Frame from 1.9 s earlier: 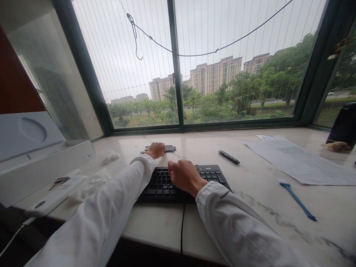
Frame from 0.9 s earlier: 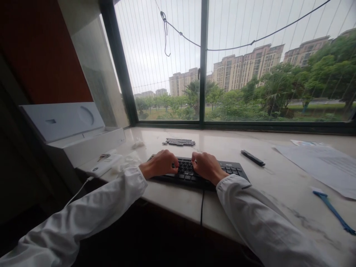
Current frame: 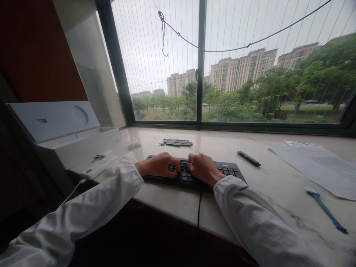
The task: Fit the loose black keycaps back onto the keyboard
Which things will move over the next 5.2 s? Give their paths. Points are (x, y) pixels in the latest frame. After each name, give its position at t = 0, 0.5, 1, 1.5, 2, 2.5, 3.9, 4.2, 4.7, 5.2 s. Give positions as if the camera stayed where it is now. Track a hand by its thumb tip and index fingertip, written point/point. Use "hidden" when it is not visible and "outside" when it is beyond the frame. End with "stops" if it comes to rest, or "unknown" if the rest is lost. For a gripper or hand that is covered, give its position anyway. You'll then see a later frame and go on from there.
left hand: (175, 174)/(179, 173) (178, 174)/(182, 171) (178, 174)/(182, 171) (179, 175)/(181, 171) (179, 175)/(179, 171) (179, 178)/(175, 166) (171, 154)/(168, 150) (176, 146)/(176, 144) (180, 144)/(178, 145) (180, 144)/(179, 144)
right hand: (190, 163)/(190, 162) (190, 162)/(190, 163) (189, 162)/(189, 162) (186, 168)/(186, 169) (180, 172)/(181, 172) (181, 172)/(182, 175) (184, 170)/(183, 172) (185, 164)/(184, 165) (186, 161)/(186, 161) (188, 159)/(188, 159)

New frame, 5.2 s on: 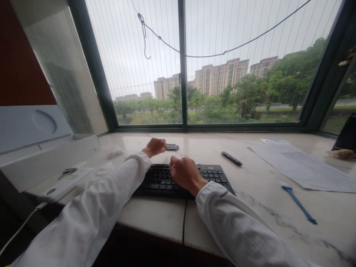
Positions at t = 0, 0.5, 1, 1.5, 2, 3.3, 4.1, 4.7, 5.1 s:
black keycap: (165, 148) (169, 152) (171, 164) (171, 165) (168, 166) (162, 171) (158, 180) stops
left hand: (165, 149)/(164, 149) (167, 153)/(169, 154) (168, 164)/(171, 163) (168, 165)/(171, 165) (166, 167)/(168, 162) (160, 174)/(161, 172) (156, 180)/(158, 179) stops
right hand: (173, 165)/(173, 165) (174, 163)/(180, 158) (172, 163)/(176, 162) (170, 164)/(174, 166) (170, 165)/(173, 166) (162, 171)/(164, 172) (158, 181)/(159, 181) stops

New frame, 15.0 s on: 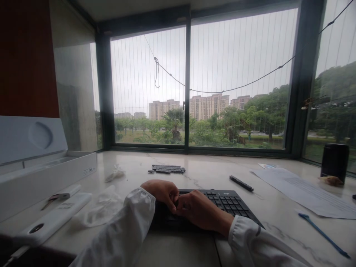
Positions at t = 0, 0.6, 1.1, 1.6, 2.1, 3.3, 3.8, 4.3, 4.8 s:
left hand: (174, 219)/(173, 205) (176, 215)/(172, 201) (177, 218)/(174, 204) (176, 219)/(174, 206) (178, 216)/(177, 208) (177, 217)/(175, 211) (178, 216)/(175, 209) (178, 215)/(176, 210) (178, 211)/(176, 208)

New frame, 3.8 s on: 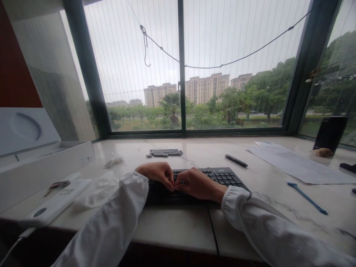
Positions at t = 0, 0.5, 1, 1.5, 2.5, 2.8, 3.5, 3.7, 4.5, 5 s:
left hand: (174, 192)/(171, 187) (174, 191)/(172, 187) (174, 188)/(173, 186) (173, 189)/(173, 187) (172, 190)/(172, 186) (173, 190)/(172, 186) (172, 191)/(169, 184) (172, 191)/(170, 184) (170, 180)/(166, 175) (153, 159)/(149, 160)
right hand: (176, 188)/(175, 189) (177, 189)/(175, 188) (176, 189)/(176, 189) (176, 187)/(177, 187) (176, 187)/(175, 187) (175, 189)/(175, 189) (176, 189)/(175, 190) (175, 189)/(175, 190) (178, 173)/(179, 174) (176, 188)/(175, 189)

